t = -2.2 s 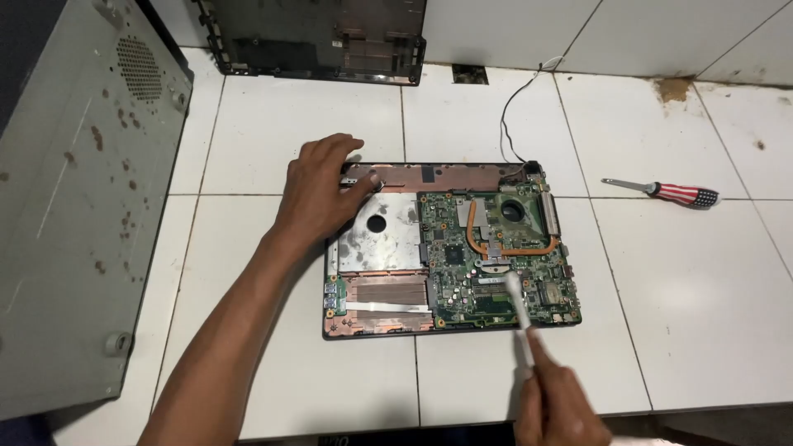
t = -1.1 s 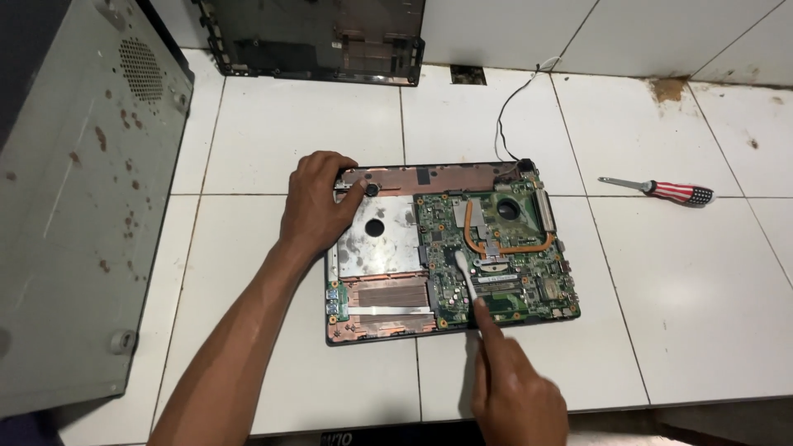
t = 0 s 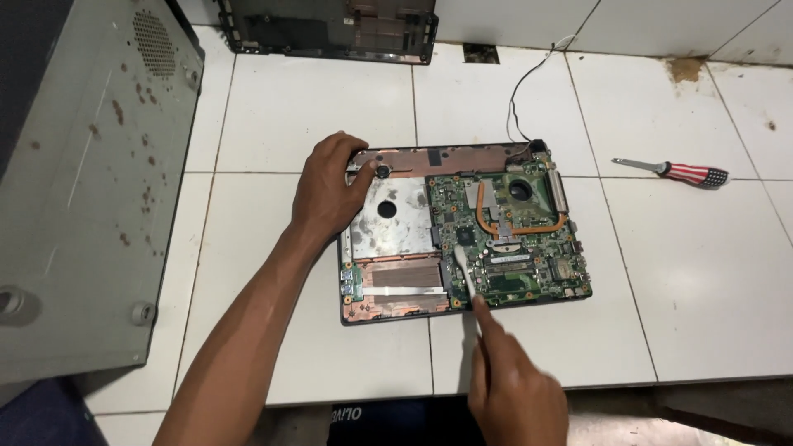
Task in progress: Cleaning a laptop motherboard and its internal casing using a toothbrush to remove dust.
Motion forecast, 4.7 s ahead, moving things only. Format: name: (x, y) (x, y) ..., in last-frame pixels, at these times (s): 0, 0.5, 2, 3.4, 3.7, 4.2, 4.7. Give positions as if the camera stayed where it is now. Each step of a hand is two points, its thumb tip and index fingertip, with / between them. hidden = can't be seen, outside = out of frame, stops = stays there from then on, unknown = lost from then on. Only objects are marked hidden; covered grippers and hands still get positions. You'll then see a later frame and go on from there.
white and purple toothbrush: (473, 294) (466, 311) (479, 200) (364, 315) (378, 304) (364, 317) (360, 325)
right hand: (480, 350)/(478, 299) (484, 370)/(475, 317) (486, 226)/(481, 204) (392, 376)/(376, 314) (374, 357)/(384, 311) (377, 380)/(374, 319) (372, 387)/(364, 342)

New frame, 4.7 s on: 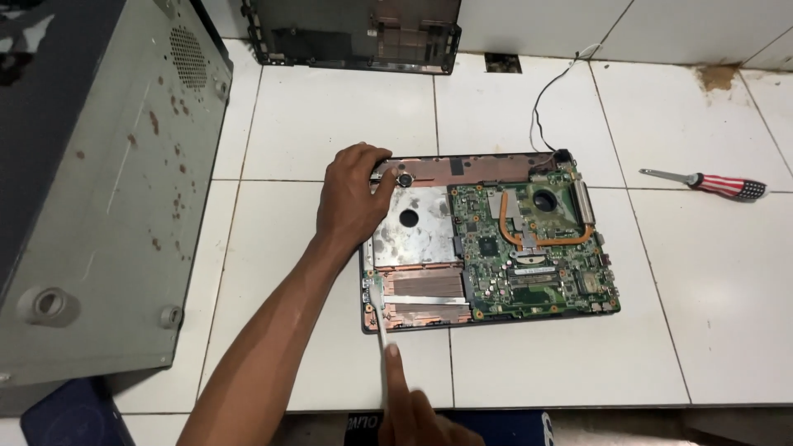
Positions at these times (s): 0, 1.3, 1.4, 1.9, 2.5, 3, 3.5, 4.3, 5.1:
white and purple toothbrush: (383, 334) (577, 334) (643, 340) (632, 341) (675, 330) (626, 297) (617, 276) (621, 282) (582, 316)
right hand: (395, 399)/(387, 353) (621, 361)/(596, 333) (692, 368)/(667, 333) (667, 366)/(653, 338) (713, 372)/(703, 335) (654, 350)/(643, 309) (634, 326)/(630, 283) (664, 297)/(639, 276) (585, 375)/(590, 328)

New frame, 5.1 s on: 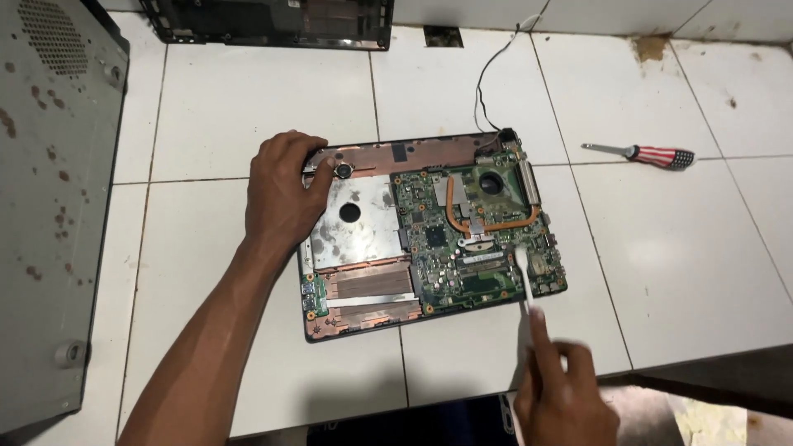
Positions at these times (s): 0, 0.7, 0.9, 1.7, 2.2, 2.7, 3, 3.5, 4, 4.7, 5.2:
white and purple toothbrush: (529, 299) (591, 316) (575, 293) (579, 290) (574, 271) (583, 245) (572, 255) (564, 238) (568, 208) (554, 172) (572, 212)
right hand: (534, 356)/(536, 310) (624, 343)/(616, 316) (613, 322)/(602, 292) (600, 303)/(598, 288) (602, 283)/(589, 268) (609, 254)/(600, 241) (595, 268)/(585, 254) (586, 251)/(584, 234) (590, 218)/(586, 206) (579, 193)/(567, 168) (587, 236)/(583, 216)

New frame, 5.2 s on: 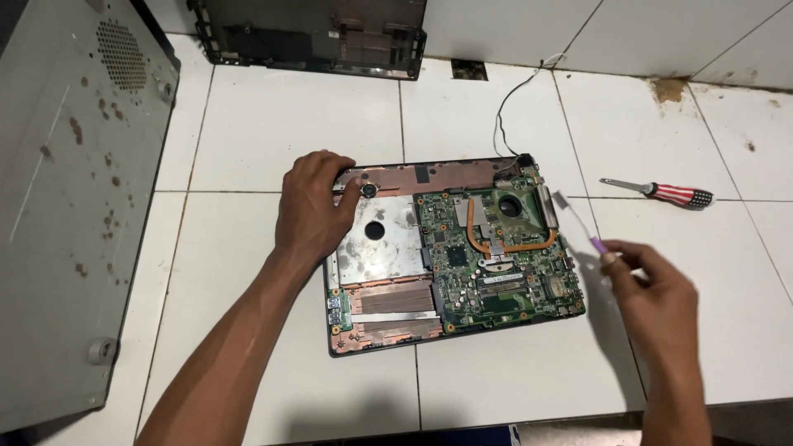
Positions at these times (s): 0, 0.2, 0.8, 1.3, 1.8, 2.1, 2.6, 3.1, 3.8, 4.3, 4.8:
white and purple toothbrush: (592, 238) (596, 249) (564, 233) (559, 229) (483, 234) (451, 232) (442, 264) (459, 241) (445, 244) (486, 332) (489, 349)
right hand: (608, 262)/(604, 243) (612, 269)/(605, 262) (570, 250)/(576, 247) (564, 244)/(572, 238) (488, 285)/(488, 234) (449, 276)/(455, 230) (453, 320)/(453, 268) (460, 287)/(464, 243) (456, 294)/(449, 247) (506, 386)/(500, 345) (515, 399)/(506, 360)

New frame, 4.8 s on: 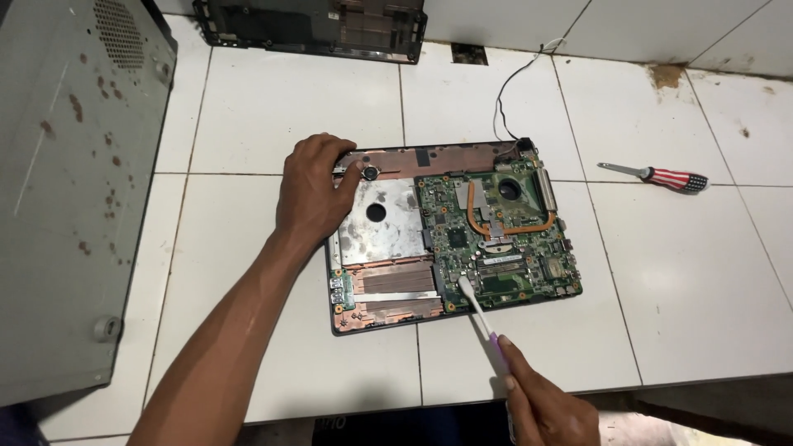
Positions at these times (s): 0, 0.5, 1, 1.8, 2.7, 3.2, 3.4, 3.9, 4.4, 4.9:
white and purple toothbrush: (488, 330) (509, 322) (502, 347) (546, 324) (616, 325) (591, 311) (590, 313) (552, 294) (600, 268) (540, 253)
right hand: (513, 377)/(504, 340) (534, 374)/(527, 332) (524, 399)/(523, 353) (575, 335)/(557, 321) (648, 347)/(633, 325) (622, 333)/(611, 314) (619, 333)/(609, 316) (568, 326)/(563, 307) (621, 290)/(618, 271) (549, 259)/(550, 252)

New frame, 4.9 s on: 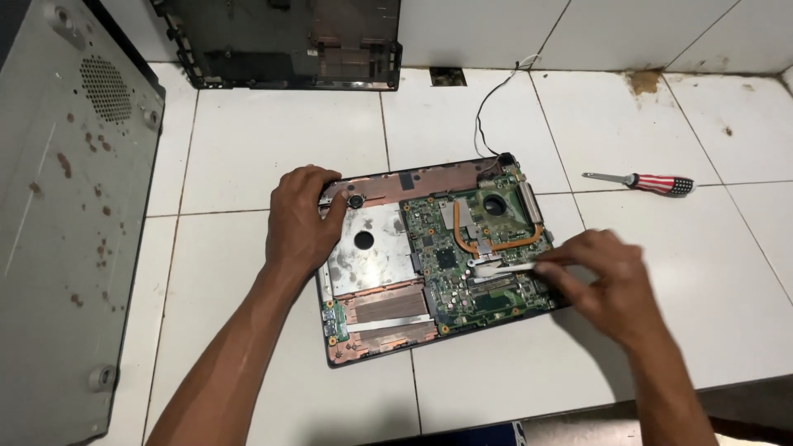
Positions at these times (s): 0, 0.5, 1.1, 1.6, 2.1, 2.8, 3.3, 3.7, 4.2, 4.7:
white and purple toothbrush: (528, 266) (517, 275) (494, 282) (457, 322) (446, 316) (448, 293) (489, 317) (527, 271) (504, 289) (502, 330)
opened laptop with exposed motherboard: (437, 258) (438, 257) (439, 256) (439, 256) (440, 255) (440, 255) (424, 280) (467, 294) (469, 288) (469, 283)
left hand: (341, 193)/(338, 176) (341, 195)/(337, 177) (341, 193)/(337, 178) (341, 193)/(337, 177) (341, 192)/(337, 177) (341, 191)/(334, 178) (308, 253)/(286, 252) (397, 375)/(369, 414) (386, 227)/(361, 225) (382, 218)/(367, 226)
right hand: (536, 271)/(537, 265) (528, 285)/(540, 278) (505, 288)/(516, 283) (465, 390)/(464, 326) (439, 364)/(454, 320) (453, 331)/(450, 301) (503, 346)/(501, 322) (556, 295)/(539, 268) (512, 350)/(515, 303) (517, 391)/(513, 339)

